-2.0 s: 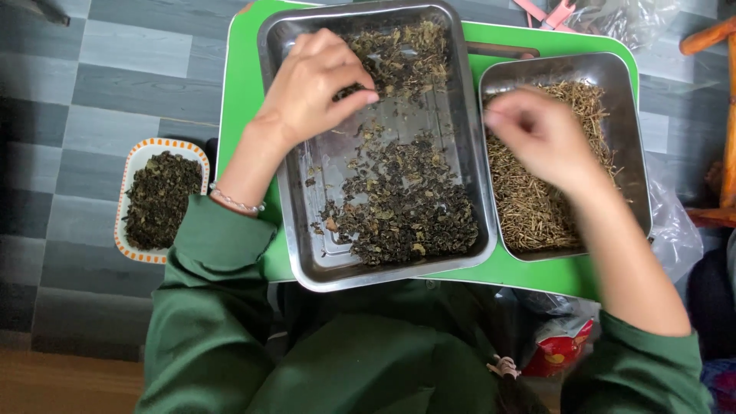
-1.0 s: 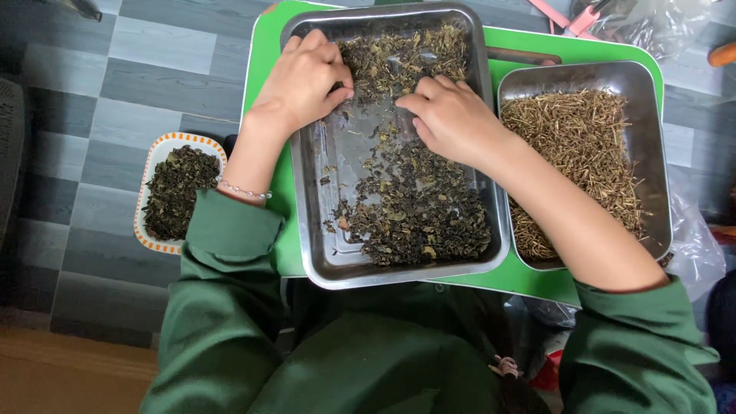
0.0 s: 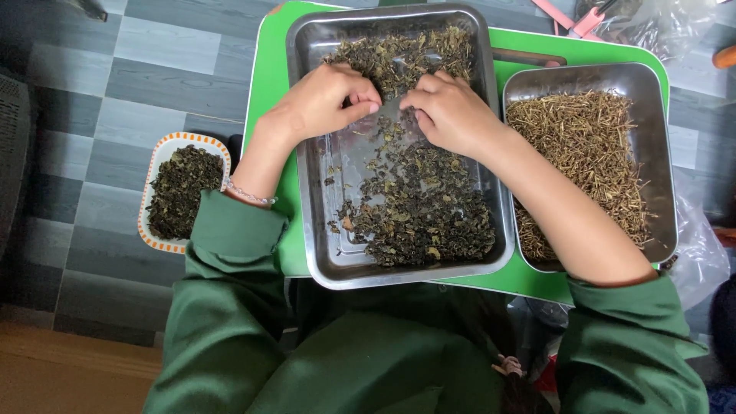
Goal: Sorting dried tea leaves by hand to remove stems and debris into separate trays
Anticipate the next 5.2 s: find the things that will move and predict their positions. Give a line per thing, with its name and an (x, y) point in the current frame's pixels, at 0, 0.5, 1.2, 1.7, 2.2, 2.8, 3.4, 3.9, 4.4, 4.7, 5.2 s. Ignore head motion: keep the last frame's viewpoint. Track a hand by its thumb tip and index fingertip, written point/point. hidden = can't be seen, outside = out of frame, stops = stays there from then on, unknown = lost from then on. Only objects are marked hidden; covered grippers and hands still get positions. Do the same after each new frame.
dried tea leaf with stem: hidden hidden hidden hidden hidden hidden (378, 129) (385, 118) (396, 115) stops
left hand: (369, 107)/(373, 103) (365, 109)/(376, 108) (362, 101)/(381, 99) (368, 125)/(382, 106) (350, 110)/(382, 106) (360, 114)/(366, 114) (364, 130)/(367, 126) (374, 118)/(378, 113) (383, 130)/(380, 120) (385, 125)/(386, 123) (390, 135)/(394, 124)
right hand: (422, 111)/(407, 107) (418, 107)/(417, 102) (543, 131)/(534, 133) (459, 106)/(459, 104) (440, 109)/(415, 97) (396, 126)/(391, 119) (387, 132)/(383, 130) (389, 128)/(389, 126) (401, 125)/(399, 123) (398, 133)/(399, 130) (404, 130)/(399, 125)

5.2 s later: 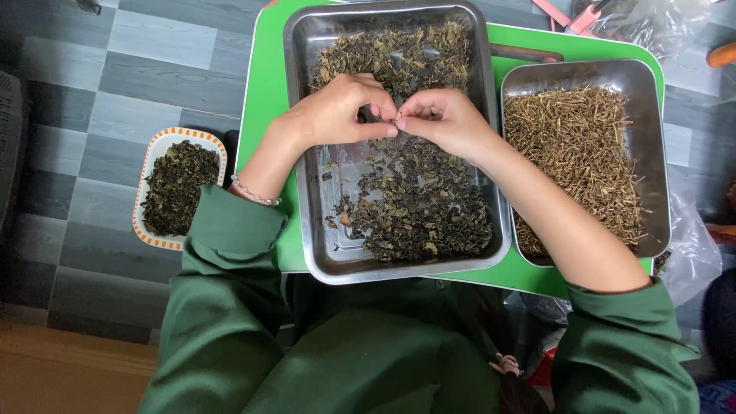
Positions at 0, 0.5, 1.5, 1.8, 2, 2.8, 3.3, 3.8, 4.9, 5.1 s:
left hand: (388, 132)/(392, 121) (376, 143)/(380, 130) (328, 70)/(344, 53) (329, 82)/(350, 83) (332, 91)/(349, 99) (339, 80)/(339, 76) (346, 78)/(337, 77) (340, 76)/(336, 77) (350, 65)/(363, 58) (349, 57)/(369, 51)
right hand: (402, 127)/(398, 122) (465, 130)/(462, 127) (412, 134)/(399, 118) (383, 115)/(370, 91) (386, 99)/(377, 92) (388, 87)/(387, 84) (389, 85)/(380, 79) (371, 82)/(373, 79) (391, 68)/(384, 65) (390, 60)/(383, 53)

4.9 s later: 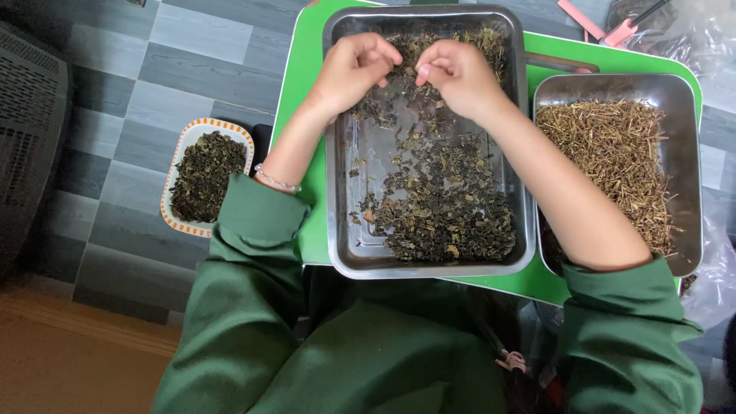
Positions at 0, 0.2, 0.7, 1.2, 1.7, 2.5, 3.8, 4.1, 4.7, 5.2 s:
small bunch of tea stems: hidden hidden (379, 81) (349, 63) (347, 58) (366, 74) (319, 51) (321, 53) (337, 59) (345, 64)
left hand: (384, 66)/(397, 60) (384, 58)/(404, 53) (376, 42)/(400, 51) (335, 21)/(345, 35) (335, 20)/(350, 22) (345, 39)/(381, 29) (299, 24)/(314, 3) (299, 27)/(316, 7) (313, 25)/(342, 9) (323, 35)/(356, 16)
right hand: (424, 71)/(418, 67) (426, 63)/(419, 56) (398, 57)/(389, 56) (384, 104)/(378, 100) (387, 99)/(385, 99) (395, 57)/(387, 57) (374, 120)/(364, 116) (354, 109)/(358, 100) (391, 74)/(389, 74) (415, 47)/(411, 39)

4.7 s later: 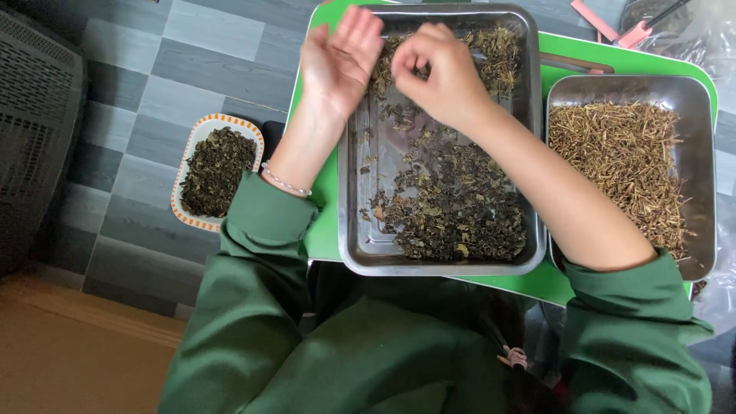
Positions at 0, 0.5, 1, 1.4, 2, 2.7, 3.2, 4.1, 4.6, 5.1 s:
small bunch of tea stems: (347, 59) (355, 64) (345, 57) (352, 61) (354, 62) (373, 73) (356, 66) (364, 63) (356, 60) (353, 58)
left hand: (324, 25)/(352, 9) (333, 35)/(367, 16) (319, 31)/(348, 9) (329, 31)/(357, 13) (331, 30)/(361, 15) (351, 39)/(394, 31) (333, 36)/(368, 16) (338, 34)/(379, 15) (333, 33)/(366, 13) (328, 32)/(362, 12)
right hand: (401, 74)/(399, 74) (426, 47)/(422, 38) (415, 93)/(414, 93) (412, 90)/(412, 92) (418, 87)/(415, 85) (404, 58)/(394, 53) (422, 88)/(421, 89) (436, 68)/(423, 53) (425, 130)/(408, 105) (412, 148)/(400, 132)

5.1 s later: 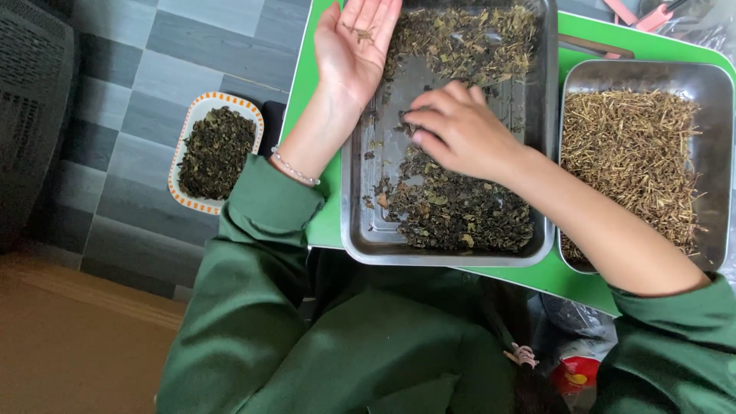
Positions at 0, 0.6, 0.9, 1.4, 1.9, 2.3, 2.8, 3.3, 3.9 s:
small bunch of tea stems: (359, 33) (363, 35) (367, 36) (406, 60) hidden hidden hidden hidden hidden
left hand: (333, 4)/outside (337, 4)/outside (339, 4)/outside (390, 21)/(435, 18) outside/(610, 21) (724, 89)/(684, 124) outside/(729, 45) (422, 111)/(457, 123) (435, 82)/(458, 89)
right hand: (419, 133)/(407, 115) (427, 101)/(414, 98) (416, 101)/(417, 97) (454, 49)/(454, 47) (628, 169)/(622, 151) (622, 247)/(626, 230) (631, 237)/(660, 211) (615, 229)/(631, 210) (606, 227)/(619, 214)

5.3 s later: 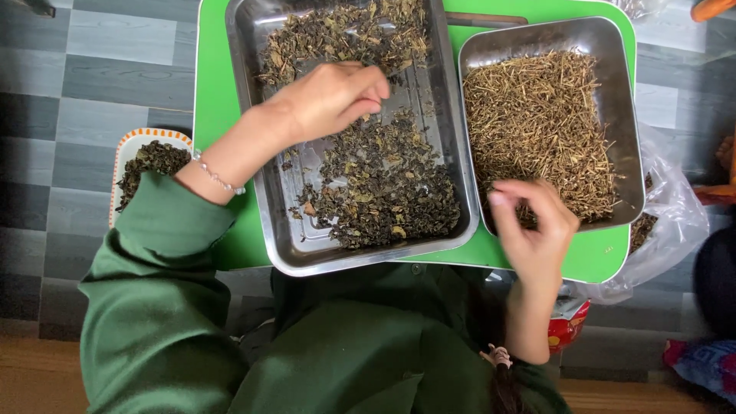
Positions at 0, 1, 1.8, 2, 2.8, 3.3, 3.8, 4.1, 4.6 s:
left hand: (376, 103)/(373, 100) (399, 118)/(406, 95) (327, 68)/(338, 61) (335, 70)/(348, 62) (346, 88)/(374, 82) (335, 88)/(358, 98) (364, 84)/(367, 79) (365, 83)/(371, 85) (372, 67)/(368, 76)
right hand: (491, 193)/(496, 182) (485, 159)/(487, 159) (436, 140)/(430, 126) (410, 82)/(395, 64) (404, 89)/(389, 79) (403, 82)/(391, 72) (397, 82)/(393, 83) (403, 82)/(396, 78) (404, 70)/(387, 55)

